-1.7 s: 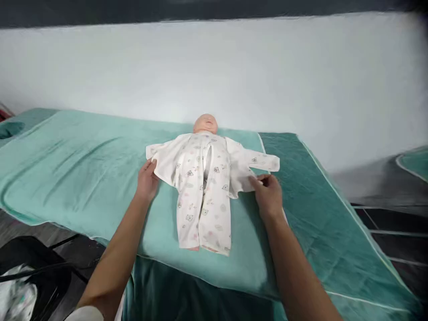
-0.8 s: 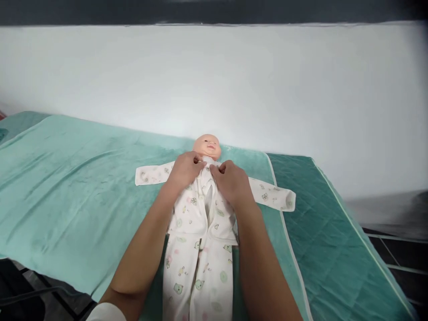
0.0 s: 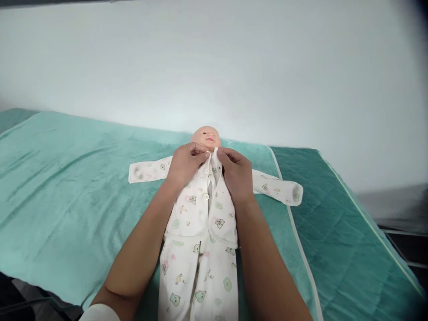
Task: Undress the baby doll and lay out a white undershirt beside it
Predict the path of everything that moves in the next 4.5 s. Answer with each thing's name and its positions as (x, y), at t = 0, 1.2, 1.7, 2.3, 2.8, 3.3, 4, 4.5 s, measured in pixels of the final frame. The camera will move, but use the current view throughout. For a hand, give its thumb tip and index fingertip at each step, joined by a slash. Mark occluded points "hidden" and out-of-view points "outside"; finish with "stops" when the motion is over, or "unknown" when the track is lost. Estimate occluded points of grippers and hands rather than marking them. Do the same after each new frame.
left hand: (209, 154)/(209, 155) (207, 156)/(206, 153) (207, 156)/(212, 158) (208, 153)/(203, 161) (210, 152)/(199, 165) (205, 160)/(204, 161) (205, 176)/(205, 179) (207, 176)/(206, 178)
right hand: (219, 153)/(213, 154) (209, 159)/(211, 160) (217, 161)/(212, 160) (221, 161)/(210, 160) (209, 160)/(208, 161) (208, 165)/(210, 159) (214, 178)/(214, 181) (215, 179)/(213, 179)

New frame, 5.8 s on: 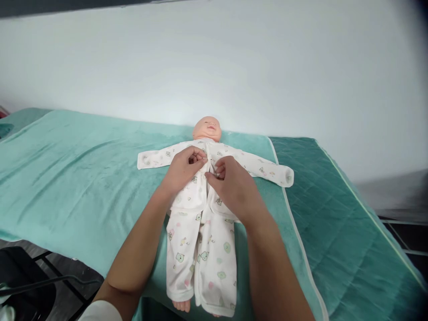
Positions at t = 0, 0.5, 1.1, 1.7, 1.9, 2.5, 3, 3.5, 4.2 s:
left hand: (205, 160)/(205, 160) (208, 180)/(203, 180) (213, 179)/(209, 178) (213, 179)/(207, 180) (212, 180)/(205, 180) (210, 181)/(206, 181) (208, 182)/(210, 176) (202, 183)/(207, 176) (200, 158)/(195, 169)
right hand: (209, 175)/(217, 172) (217, 181)/(220, 188) (211, 174)/(212, 185) (211, 173)/(212, 187) (211, 172)/(211, 186) (211, 172)/(214, 180) (207, 179)/(209, 179) (209, 179)/(211, 178) (227, 165)/(227, 165)

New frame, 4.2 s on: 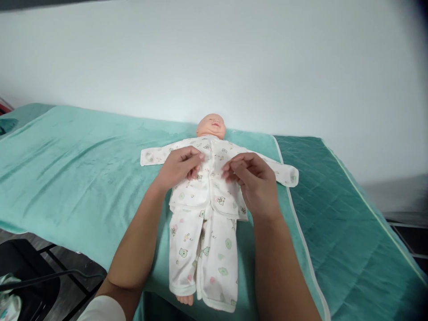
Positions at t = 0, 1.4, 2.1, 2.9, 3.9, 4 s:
white patterned button-up baby shirt: (211, 172) (208, 172) (206, 183) (206, 183) (205, 177) (205, 176)
left hand: (204, 155)/(199, 166) (142, 170)/(141, 158) (182, 292)/(181, 284) (174, 291)/(175, 280) (177, 174)/(181, 176) (181, 172)/(186, 173)
right hand: (233, 162)/(232, 163) (265, 187)/(278, 177) (200, 292)/(190, 279) (203, 309)/(198, 294) unknown

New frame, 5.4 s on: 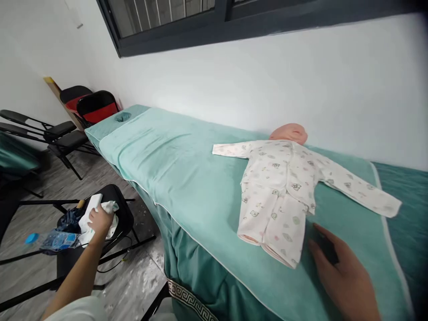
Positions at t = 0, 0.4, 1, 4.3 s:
white undershirt with teal print: (102, 221) (103, 217) (220, 212) outside
left hand: (113, 210)/(101, 206) (104, 219)/(98, 221) (207, 213)/(197, 197) (257, 248)/(246, 253)
right hand: (310, 241)/(314, 227) (317, 251)/(320, 235) (242, 242)/(266, 192) (323, 307)/(316, 315)

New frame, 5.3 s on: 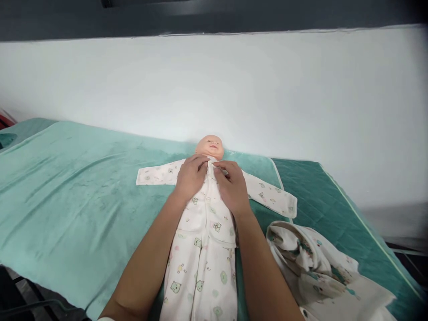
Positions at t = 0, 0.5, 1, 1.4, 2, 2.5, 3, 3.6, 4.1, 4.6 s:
left hand: (205, 164)/(213, 162) (205, 164)/(215, 163) (204, 170)/(214, 168) (205, 181)/(212, 176) (202, 186)/(218, 179) (205, 188)/(210, 190) (209, 203)/(209, 206) (209, 202)/(212, 207) (213, 204)/(209, 202) (195, 189)/(193, 192)
right hand: (219, 170)/(212, 166) (217, 171)/(209, 168) (219, 174)/(216, 173) (217, 192)/(212, 183) (217, 192)/(216, 176) (221, 191)/(219, 189) (213, 200)/(212, 202) (211, 200)/(212, 203) (212, 200)/(212, 205) (230, 191)/(233, 198)

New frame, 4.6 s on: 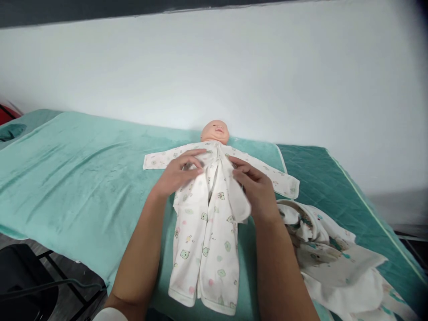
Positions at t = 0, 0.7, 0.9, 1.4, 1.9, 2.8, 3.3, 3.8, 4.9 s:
baby doll: (209, 196) (209, 196) (209, 196) (209, 196) (209, 196) (208, 196) (212, 198) (226, 193) (211, 196)
white patterned button-up baby shirt: (214, 174) (211, 171) (215, 172) (238, 170) (243, 185) (245, 167) (245, 164) (185, 177) (244, 182)
left hand: (201, 167)/(199, 171) (192, 150)/(196, 144) (183, 150)/(188, 144) (180, 156)/(195, 146) (181, 157)/(192, 146) (174, 156)/(176, 147) (172, 154)/(175, 148) (163, 161)/(171, 149) (178, 160)/(177, 147)
right hand: (234, 170)/(237, 177) (234, 155)/(226, 147) (242, 154)/(232, 150) (252, 155)/(251, 142) (238, 164)/(234, 156) (191, 153)/(190, 152) (181, 158)/(179, 155) (199, 149)/(199, 147) (253, 165)/(245, 154)

